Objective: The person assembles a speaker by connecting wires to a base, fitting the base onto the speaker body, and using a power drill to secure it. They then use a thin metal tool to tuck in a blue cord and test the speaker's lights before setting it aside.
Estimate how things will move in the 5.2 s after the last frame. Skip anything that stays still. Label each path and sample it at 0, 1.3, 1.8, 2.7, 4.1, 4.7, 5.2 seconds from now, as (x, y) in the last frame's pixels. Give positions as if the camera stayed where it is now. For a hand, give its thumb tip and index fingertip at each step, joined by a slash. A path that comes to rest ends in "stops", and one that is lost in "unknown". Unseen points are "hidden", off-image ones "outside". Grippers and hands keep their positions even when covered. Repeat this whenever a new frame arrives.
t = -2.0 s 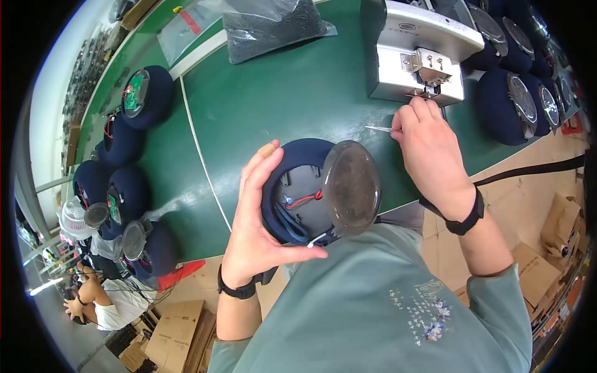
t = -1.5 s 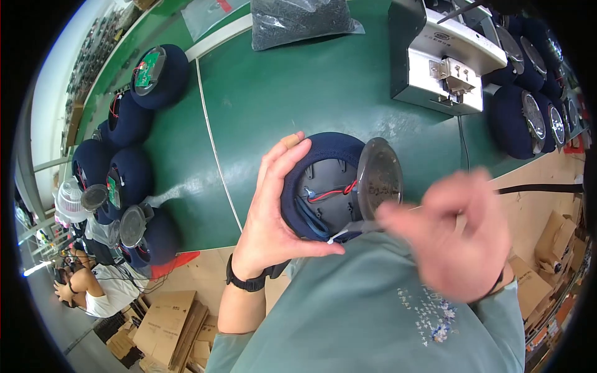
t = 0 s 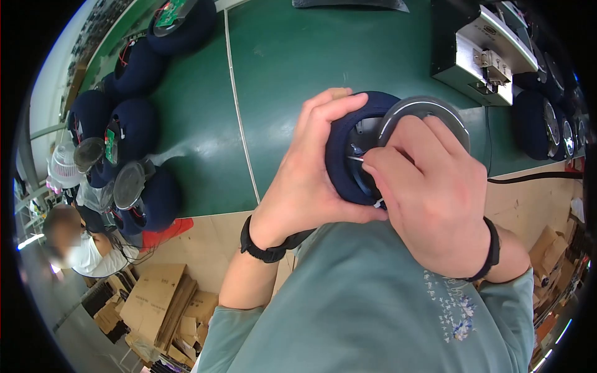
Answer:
navy fabric speaker body: (359, 145) (350, 140) (366, 146) (364, 144) (353, 126) (343, 139) (346, 138)
round dark plastic speaker base: (424, 121) (425, 115) (421, 129) (423, 149) (406, 177) (391, 160) (390, 160)
thin metal tweezers: (359, 160) (365, 151) (421, 158) hidden hidden hidden (439, 85)
left hand: (376, 209)/(367, 97) (376, 205)/(365, 98) (376, 219)/(357, 97) (346, 168)/(348, 157) (374, 194)/(382, 173) (333, 168)/(336, 149) (323, 167)/(322, 154)
right hand: (388, 174)/(381, 159) (384, 174)/(384, 160) (428, 170)/(440, 160) (444, 192)/(389, 128) (418, 238)/(405, 127) (396, 220)/(382, 134) (393, 218)/(374, 140)

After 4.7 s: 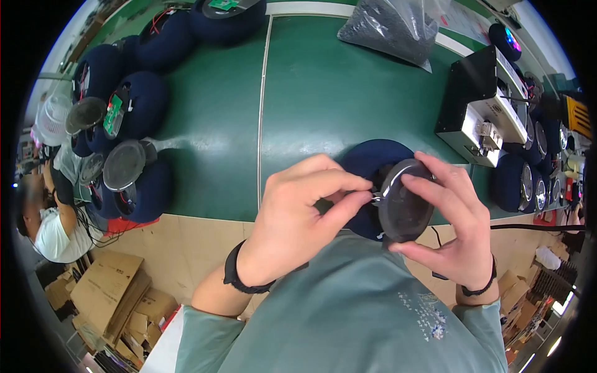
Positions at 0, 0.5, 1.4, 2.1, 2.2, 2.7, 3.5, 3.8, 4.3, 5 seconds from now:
navy fabric speaker body: (373, 177) (374, 176) (374, 177) (381, 176) (381, 175) (381, 184) (384, 189) stops
round dark plastic speaker base: (407, 201) (404, 201) (399, 196) (393, 191) (392, 190) (394, 200) (392, 207) stops
left hand: (358, 199)/(367, 185) (349, 197)/(351, 185) (337, 198)/(349, 181) (376, 238)/(387, 161) (377, 236)/(387, 163) (381, 248)/(390, 166) (371, 259)/(394, 173) (375, 260)/(400, 177) (377, 256)/(396, 176) (376, 251)/(397, 177)
right hand: (399, 248)/(408, 181) (395, 247)/(400, 184) (393, 244)/(390, 177) (385, 248)/(390, 172) (387, 241)/(401, 156) (393, 242)/(405, 162) (387, 256)/(400, 169) (388, 256)/(403, 169) (390, 254)/(399, 171) (387, 254)/(399, 173)

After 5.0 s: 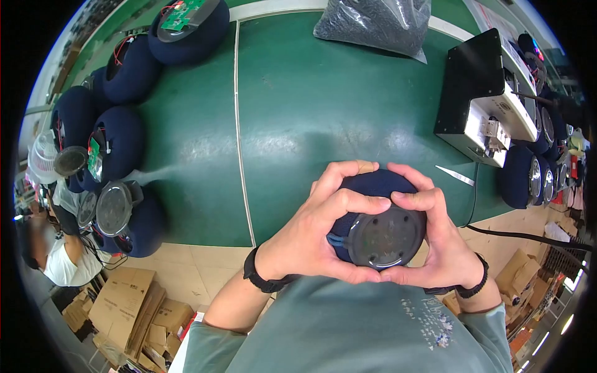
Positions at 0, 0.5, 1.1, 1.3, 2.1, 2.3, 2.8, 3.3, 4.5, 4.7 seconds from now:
navy fabric speaker body: (377, 214) (379, 217) (399, 212) (398, 211) (396, 205) (394, 206) (392, 207) stops
round dark plastic speaker base: (386, 236) (389, 232) (397, 227) stops
yellow and black power screwdriver: hidden hidden hidden hidden (573, 242) (561, 253) (547, 285) (558, 292) (557, 297) (544, 308)
left hand: (371, 277)/(389, 204) (376, 277)/(388, 203) (384, 266)/(397, 194) (384, 266)/(394, 192) (383, 264)/(400, 193) (383, 263)/(400, 193) (384, 266)/(402, 193) (383, 264)/(402, 197) (384, 265)/(400, 191) (383, 264)/(398, 191)
right hand: (382, 279)/(392, 199) (512, 185)/(544, 132) unknown

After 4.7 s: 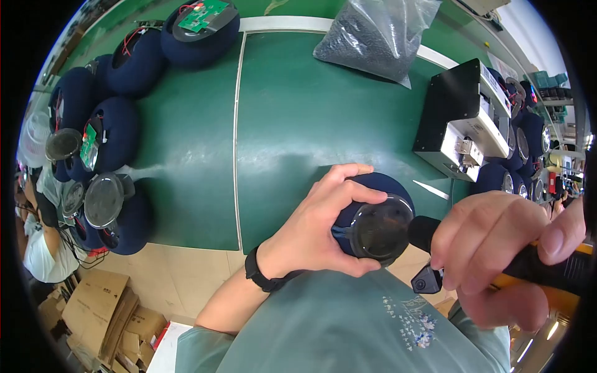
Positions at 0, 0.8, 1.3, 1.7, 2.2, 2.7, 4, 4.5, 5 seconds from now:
navy fabric speaker body: (373, 214) (364, 221) (368, 223) (367, 222) (385, 226) (391, 192) (390, 205) (385, 207) (383, 202)
round dark plastic speaker base: (382, 230) (381, 231) (379, 232) (377, 232) (390, 235) (391, 163) (392, 171) (389, 174) (386, 171)
thin metal tweezers: (432, 189) (432, 189) (432, 189) (432, 189) (432, 189) (420, 201) (454, 233) (411, 219) (422, 229)
yellow and black power screwdriver: (518, 266) (542, 206) (565, 146) stops
left hand: (367, 265)/(382, 198) (358, 270)/(360, 200) (325, 240)/(338, 229) (330, 238)/(335, 234) (357, 267)/(363, 222) (376, 234)/(401, 154) (374, 248)/(413, 170) (369, 250)/(407, 177) (367, 245)/(406, 176)
right hand: (510, 347)/(556, 239) (580, 208)/(570, 177) (359, 273)/(379, 209) (364, 270)/(371, 211) (397, 251)/(431, 187) (431, 209)/(432, 199) (442, 241)/(443, 228) (412, 236)/(418, 226) (412, 250)/(431, 243)

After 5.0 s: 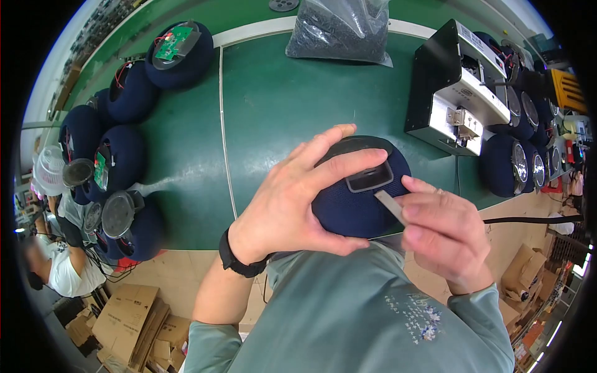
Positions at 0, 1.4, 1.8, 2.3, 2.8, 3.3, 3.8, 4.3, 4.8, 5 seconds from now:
navy fabric speaker body: (360, 188) (362, 191) (366, 193) (363, 192) (365, 193) (365, 212) (366, 202) (374, 204) (375, 198) (375, 197)
round dark plastic speaker base: (359, 155) (366, 155) (369, 158) (368, 158) (367, 153) (365, 201) (369, 214) (368, 213) (370, 207) (370, 207)
thin metal tweezers: (399, 213) (379, 203) (399, 239) (408, 234) (392, 233) (415, 164) stops
yellow and black power screwdriver: (564, 90) (564, 90) (564, 90) (564, 90) (564, 90) (564, 90) (564, 90) hidden hidden (578, 133)
left hand: (353, 235)/(378, 157) (355, 231)/(379, 155) (359, 231)/(387, 164) (357, 232)/(382, 159) (359, 231)/(379, 152) (346, 255)/(388, 227) (371, 251)/(372, 205) (374, 247)/(361, 165) stops
right hand: (392, 238)/(405, 229) (391, 235)/(387, 213) (384, 225)/(379, 209) (386, 225)/(379, 208) (391, 251)/(394, 262) (422, 176)/(434, 141) (382, 245)/(376, 176) unknown

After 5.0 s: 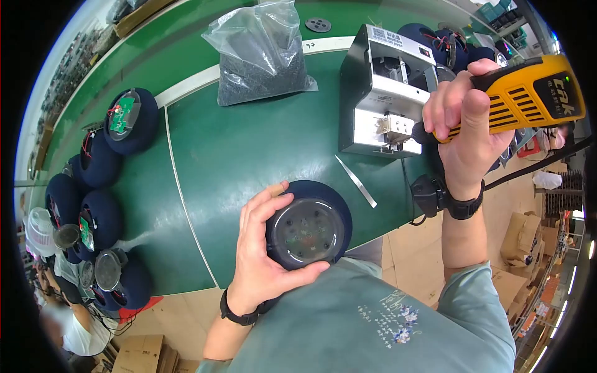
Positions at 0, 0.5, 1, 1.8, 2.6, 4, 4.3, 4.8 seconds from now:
navy fabric speaker body: (310, 224) (307, 223) (304, 224) (301, 223) (310, 218) (303, 218) stops
yellow and black power screwdriver: (508, 101) (438, 207) (332, 309) (264, 331) (513, 106) (201, 341) (170, 330) (171, 358)
left hand: (322, 265)/(286, 195) (319, 263)/(288, 198) (318, 262)/(290, 201) (317, 260)/(287, 202) (325, 256)/(290, 195) (314, 253)/(305, 223) (314, 254)/(305, 229) (317, 256)/(300, 234)
right hand: (473, 88)/(468, 59) (554, 229)/(514, 81) outside/(475, 268) outside/(345, 316) (485, 91)/(473, 67) outside/(281, 351) outside/(235, 342) outside/(307, 324)

